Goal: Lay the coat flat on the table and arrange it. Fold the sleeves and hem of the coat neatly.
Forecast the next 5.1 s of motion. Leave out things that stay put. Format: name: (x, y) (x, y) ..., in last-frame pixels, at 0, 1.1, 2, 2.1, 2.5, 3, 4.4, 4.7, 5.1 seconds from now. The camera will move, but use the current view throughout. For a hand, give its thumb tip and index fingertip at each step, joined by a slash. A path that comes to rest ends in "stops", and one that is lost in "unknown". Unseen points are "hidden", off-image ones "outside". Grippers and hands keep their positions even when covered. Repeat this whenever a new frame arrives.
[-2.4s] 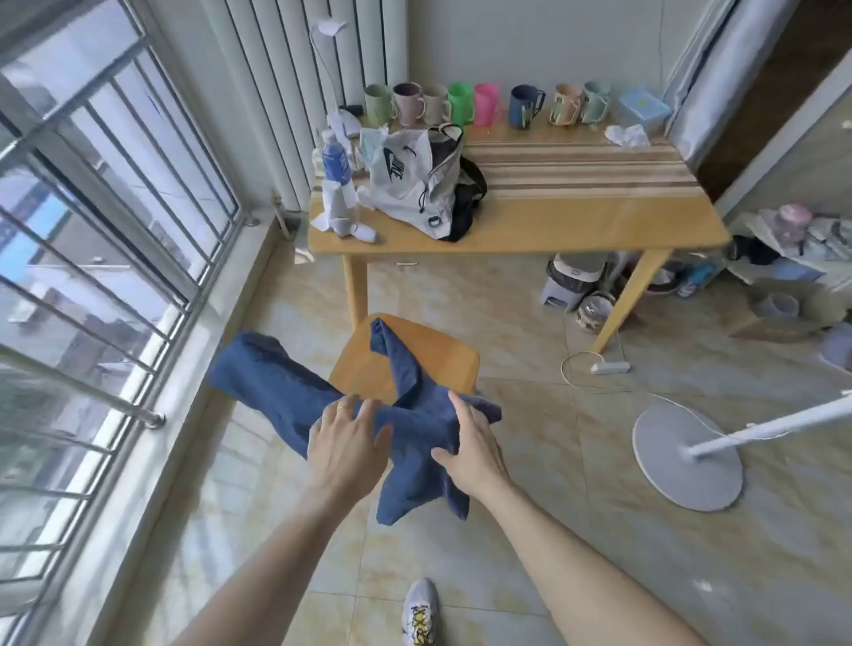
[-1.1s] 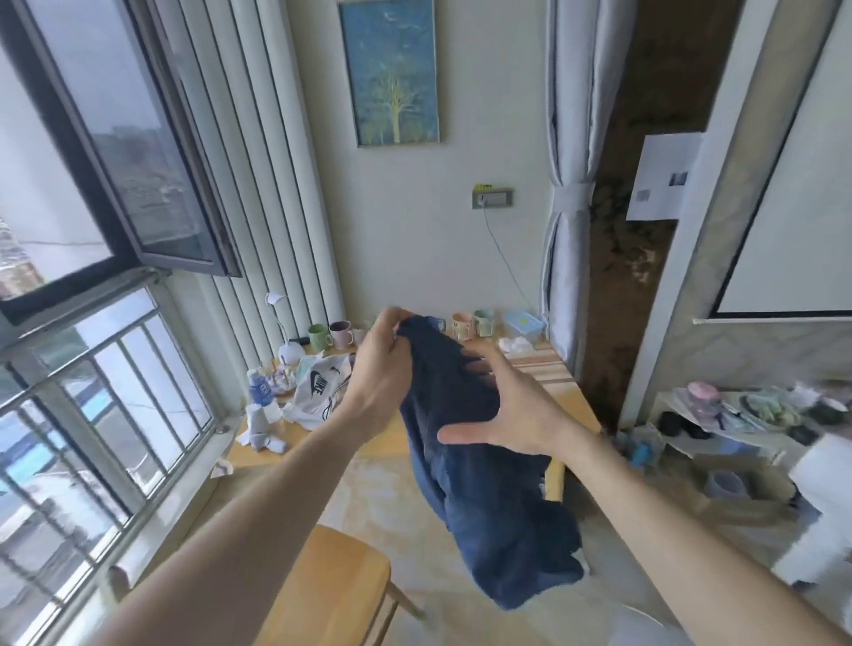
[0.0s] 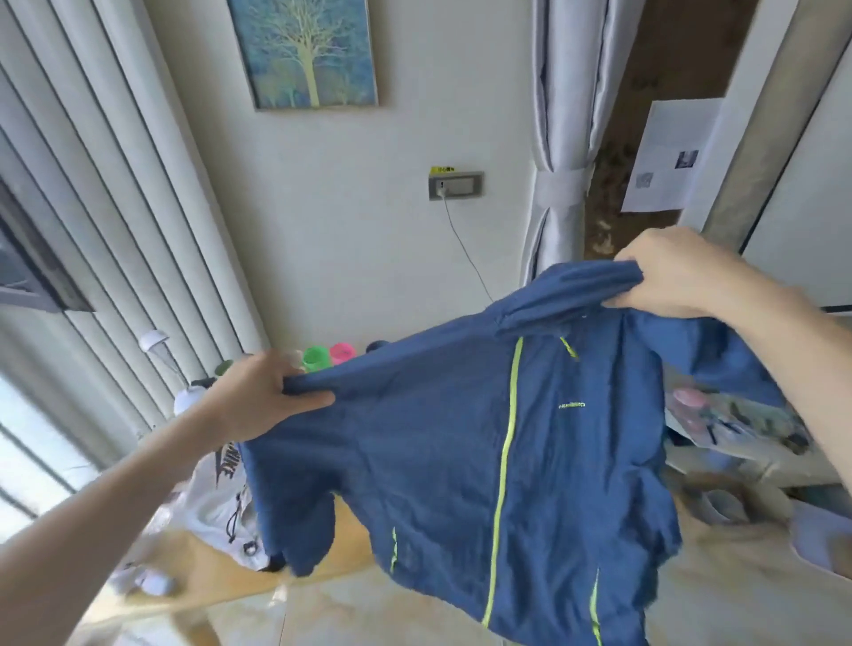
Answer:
navy blue hooded jacket: (499, 446) (428, 418) (439, 459) (440, 454) (445, 448) (450, 433) (430, 436) (429, 431) (415, 430)
left hand: (344, 397)/(287, 415) (329, 390)/(324, 379) (457, 473)/(450, 465) (488, 450)/(482, 431) (506, 492)/(498, 464) (517, 426)/(528, 406) (409, 396)/(378, 409) (378, 410)/(368, 394) (365, 424)/(365, 404)
right hand: (602, 309)/(629, 303) (462, 366)/(470, 354) (567, 457)/(581, 454) (579, 459)/(576, 457) (569, 448)/(580, 442) (569, 419)/(572, 414) (462, 452)/(435, 428) (478, 432)/(460, 399) (403, 420)/(406, 409)

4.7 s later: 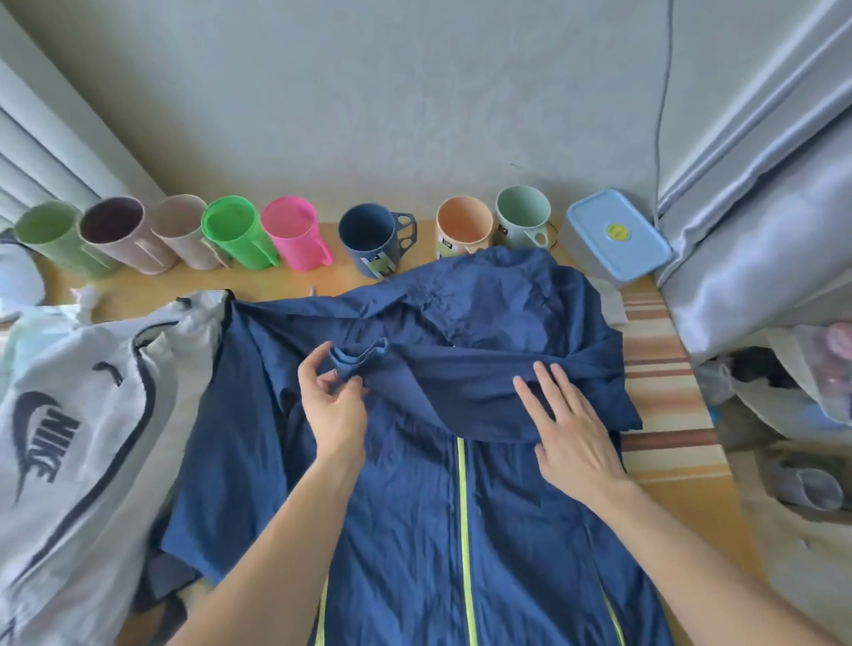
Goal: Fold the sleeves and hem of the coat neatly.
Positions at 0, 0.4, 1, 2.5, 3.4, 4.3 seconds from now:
navy blue hooded jacket: (453, 446) (424, 453) (406, 462) (471, 445) (470, 448) (463, 468)
left hand: (353, 385)/(333, 347) (318, 427)/(323, 375) (199, 452)/(203, 463) (370, 448)/(349, 410) (378, 334)/(404, 346) (448, 413)/(450, 373)
right hand: (548, 447)/(526, 376) (402, 419)/(413, 381) (305, 466)/(304, 431) (603, 362)/(626, 357) (466, 414)/(478, 420) (475, 418)/(478, 374)

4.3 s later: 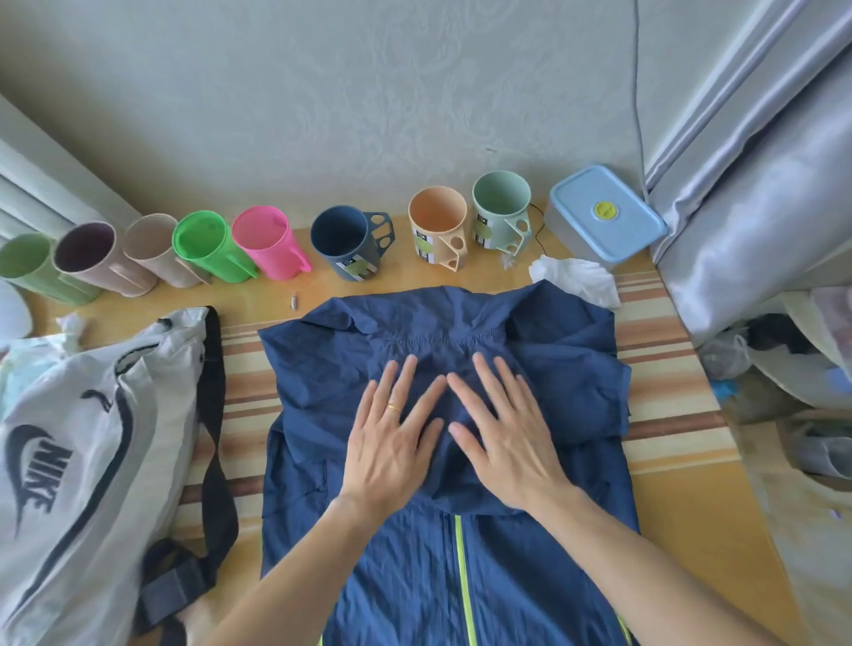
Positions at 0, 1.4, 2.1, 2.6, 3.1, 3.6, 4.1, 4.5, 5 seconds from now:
navy blue hooded jacket: (450, 473) (471, 600) (448, 407) (443, 395) (455, 390) (568, 374) (568, 390) (566, 398) (608, 427)
left hand: (433, 418)/(432, 376) outside (303, 349)/(294, 343) (402, 378)/(399, 336) (320, 407)/(300, 405) (638, 430)/(647, 369) (522, 370)/(492, 371) (530, 358)/(510, 359) (524, 401)/(553, 406)
right hand: (460, 421)/(461, 374) outside (593, 333)/(610, 318) (451, 376)/(456, 330) (430, 425)/(432, 397) (632, 378)/(648, 361) (618, 394)/(660, 340) (571, 434)/(571, 375) (712, 390)/(653, 389)

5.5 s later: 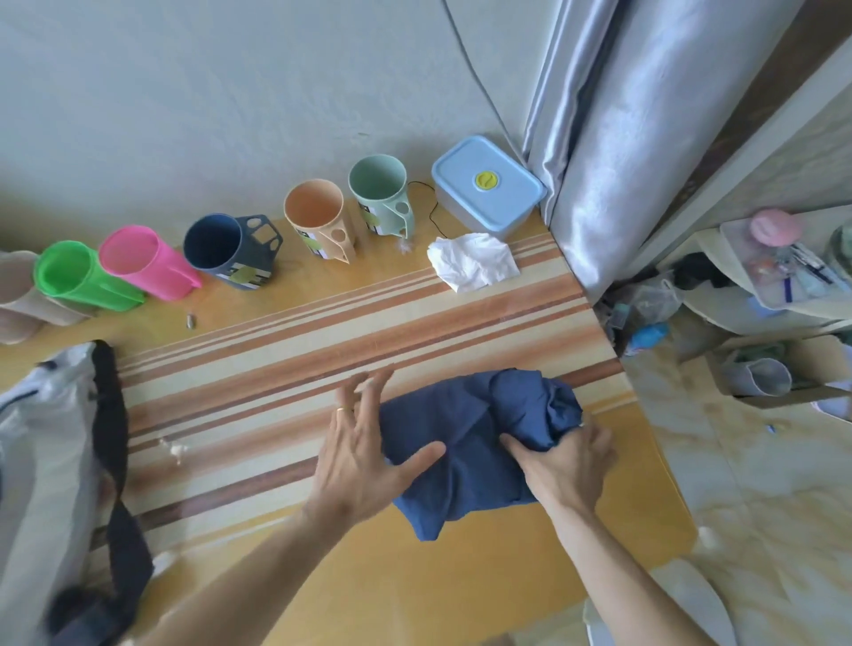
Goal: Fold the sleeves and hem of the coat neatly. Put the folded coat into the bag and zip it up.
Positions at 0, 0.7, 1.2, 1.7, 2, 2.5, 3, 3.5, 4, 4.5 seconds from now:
navy blue hooded jacket: (477, 446) (440, 428) (138, 476) outside outside outside hidden hidden hidden hidden
white Nike bag: (47, 490) (47, 490) (43, 513) (121, 539) (108, 538) (92, 530) (105, 517) (76, 525) (21, 545) (46, 546)
left hand: (437, 449)/(397, 371) (398, 431)/(427, 418) outside outside outside outside outside outside outside outside
right hand: (499, 440)/(560, 426) (398, 475)/(446, 417) (137, 492)/(160, 420) outside outside outside outside outside outside outside

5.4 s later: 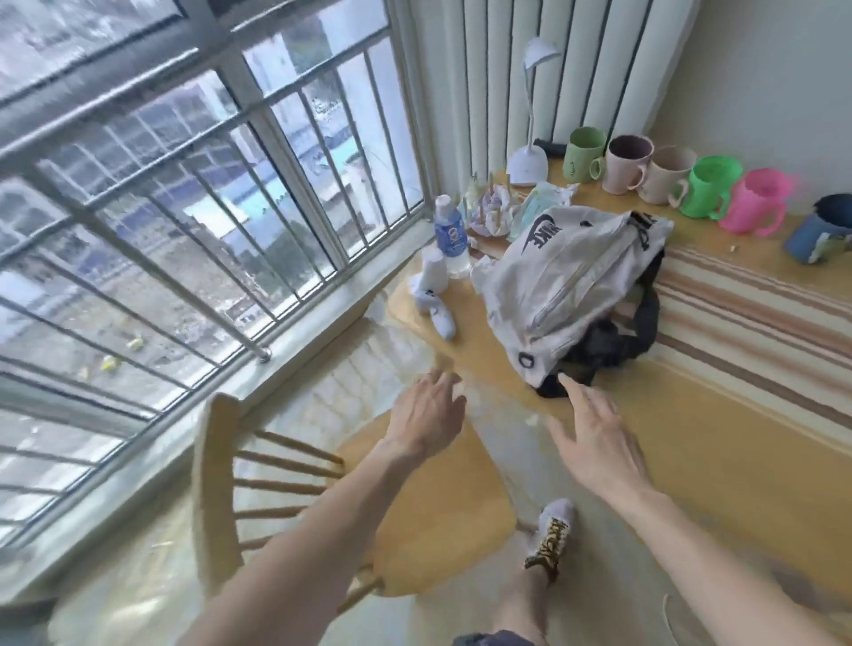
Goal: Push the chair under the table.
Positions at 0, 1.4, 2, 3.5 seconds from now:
wooden chair: (373, 499) (411, 503) (420, 500) (569, 510)
left hand: (462, 393)/(456, 377) (222, 424)/(234, 409) (219, 434)/(231, 444) (541, 438)/(546, 440)
right hand: (551, 416)/(564, 377) outside (269, 643)/outside (771, 577)/(790, 569)

